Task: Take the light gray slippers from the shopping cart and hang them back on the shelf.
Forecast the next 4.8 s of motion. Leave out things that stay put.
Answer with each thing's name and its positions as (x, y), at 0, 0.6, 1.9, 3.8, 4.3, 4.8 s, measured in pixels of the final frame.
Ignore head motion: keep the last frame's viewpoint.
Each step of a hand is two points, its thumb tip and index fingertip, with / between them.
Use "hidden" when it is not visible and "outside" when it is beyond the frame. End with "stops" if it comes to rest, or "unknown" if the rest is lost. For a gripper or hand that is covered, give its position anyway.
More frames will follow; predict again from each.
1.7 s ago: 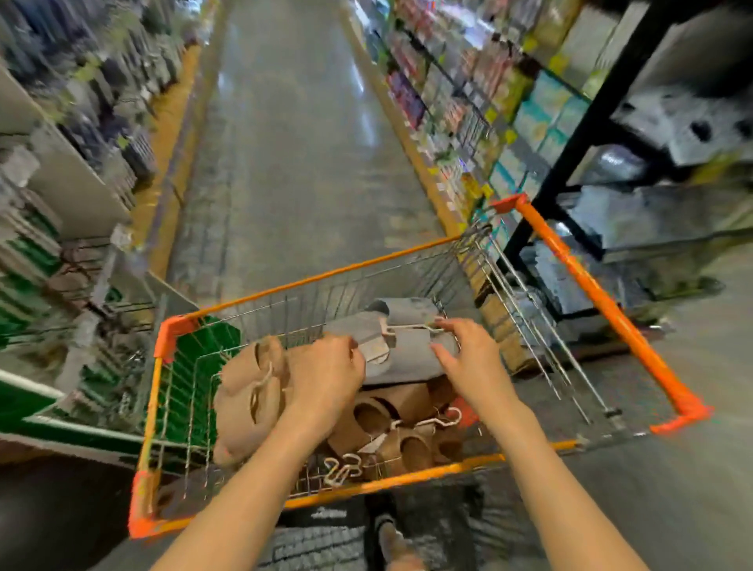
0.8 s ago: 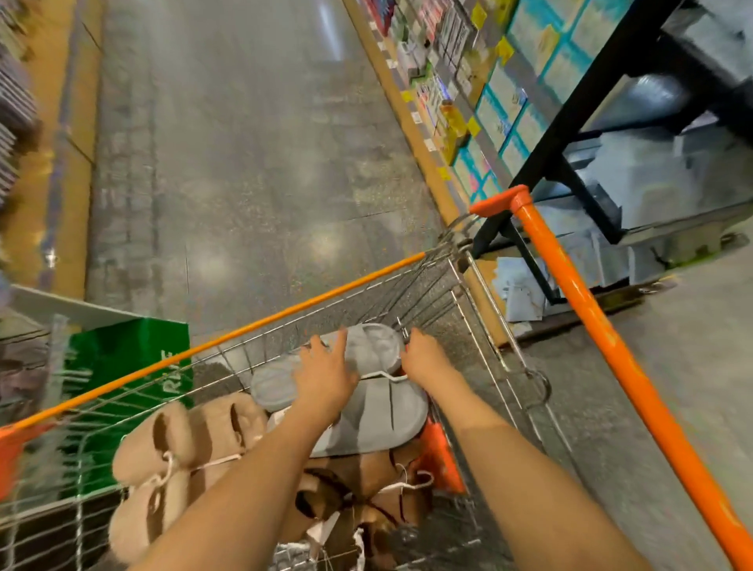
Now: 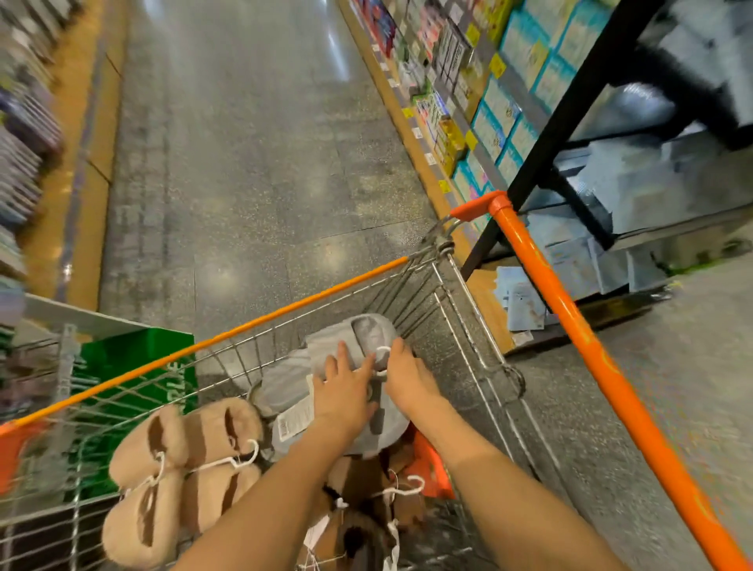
light gray slippers: (335, 386) (435, 427) hidden hidden hidden hidden
left hand: (375, 396)/(372, 346) (538, 493)/(477, 426) unknown
right hand: (396, 366)/(396, 342) (628, 457)/(611, 423) unknown

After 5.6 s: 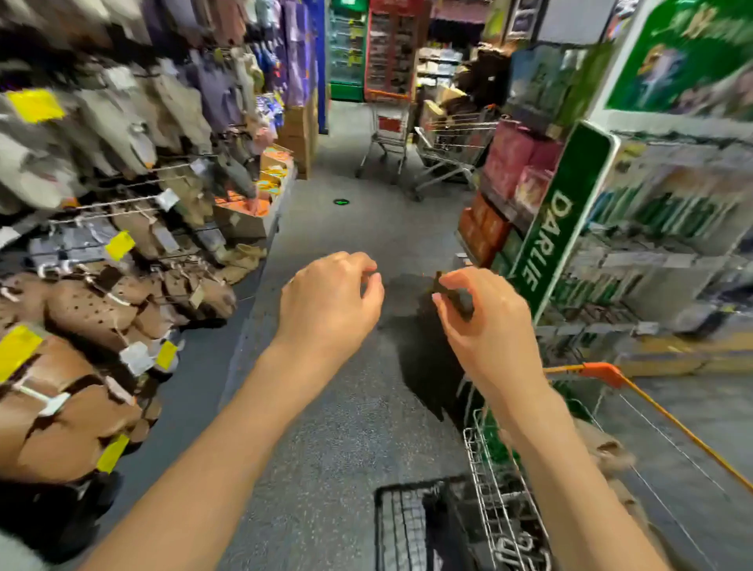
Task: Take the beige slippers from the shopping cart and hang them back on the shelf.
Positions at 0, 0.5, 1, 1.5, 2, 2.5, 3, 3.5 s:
beige slippers: hidden (570, 449) (570, 449) (570, 449) (567, 449) (566, 453) (613, 416) (549, 286)
left hand: (376, 268)/(374, 261) (575, 297)/(574, 300) (619, 369)/(624, 363) (607, 404)/(605, 394) (596, 426)/(609, 423) (598, 444)/(624, 444) (636, 390)/(645, 370) (551, 246)/(536, 241)
right hand: (440, 298)/(444, 288) (643, 332)/(647, 331) (719, 414)/(727, 419) (679, 416)/(688, 424) (629, 442)/(638, 456) (630, 452)/(641, 461) (660, 374)/(658, 371) (559, 236)/(563, 213)

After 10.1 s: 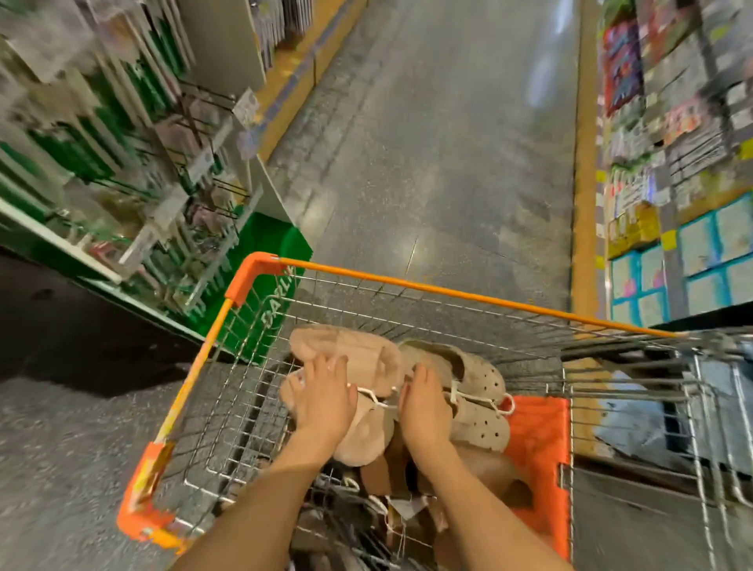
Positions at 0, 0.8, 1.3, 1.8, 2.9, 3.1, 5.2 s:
beige slippers: (344, 391) (347, 381) (407, 385) (593, 478) hidden hidden hidden
left hand: (352, 378)/(342, 351) (371, 398)/(380, 370) (416, 404)/(430, 364) (648, 517)/(612, 441) unknown
right hand: (408, 379)/(411, 372) (398, 388)/(399, 379) (444, 385)/(445, 370) (742, 494)/(742, 450) unknown

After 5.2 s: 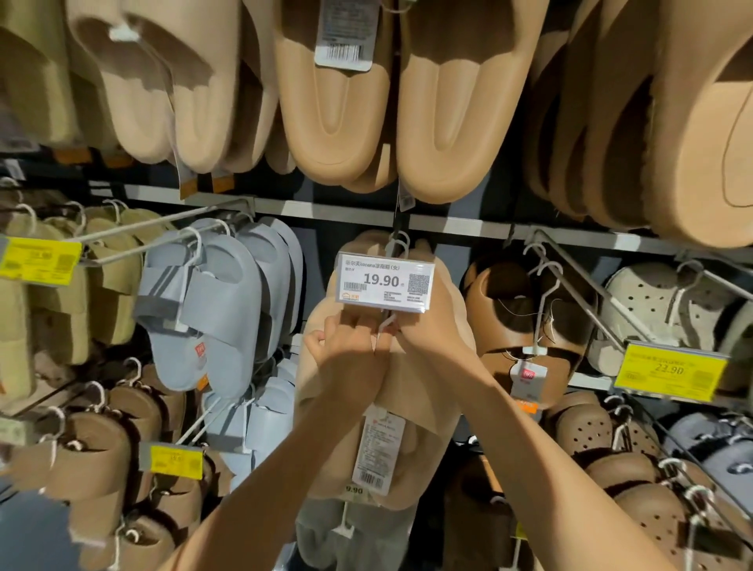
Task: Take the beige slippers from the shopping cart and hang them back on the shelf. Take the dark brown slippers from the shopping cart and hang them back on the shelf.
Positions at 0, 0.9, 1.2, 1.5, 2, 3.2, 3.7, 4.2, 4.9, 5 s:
beige slippers: (379, 389) (383, 414) stops
left hand: (380, 326)/(383, 323) outside unknown
right hand: (380, 315)/(394, 280) outside unknown

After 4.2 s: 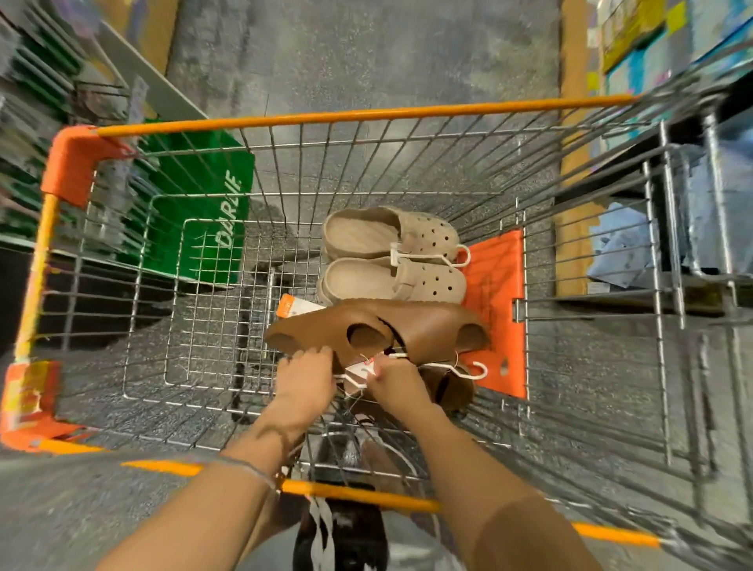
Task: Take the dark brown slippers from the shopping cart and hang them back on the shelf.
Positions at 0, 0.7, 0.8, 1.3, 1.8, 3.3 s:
dark brown slippers: (344, 353) (385, 364) (384, 361) (132, 157) hidden hidden
left hand: (326, 366)/(327, 350) (349, 347)/(345, 324) (356, 346)/(354, 320) (56, 179)/(35, 103) unknown
right hand: (374, 373)/(381, 376) (393, 363)/(400, 366) (385, 345)/(391, 347) outside unknown

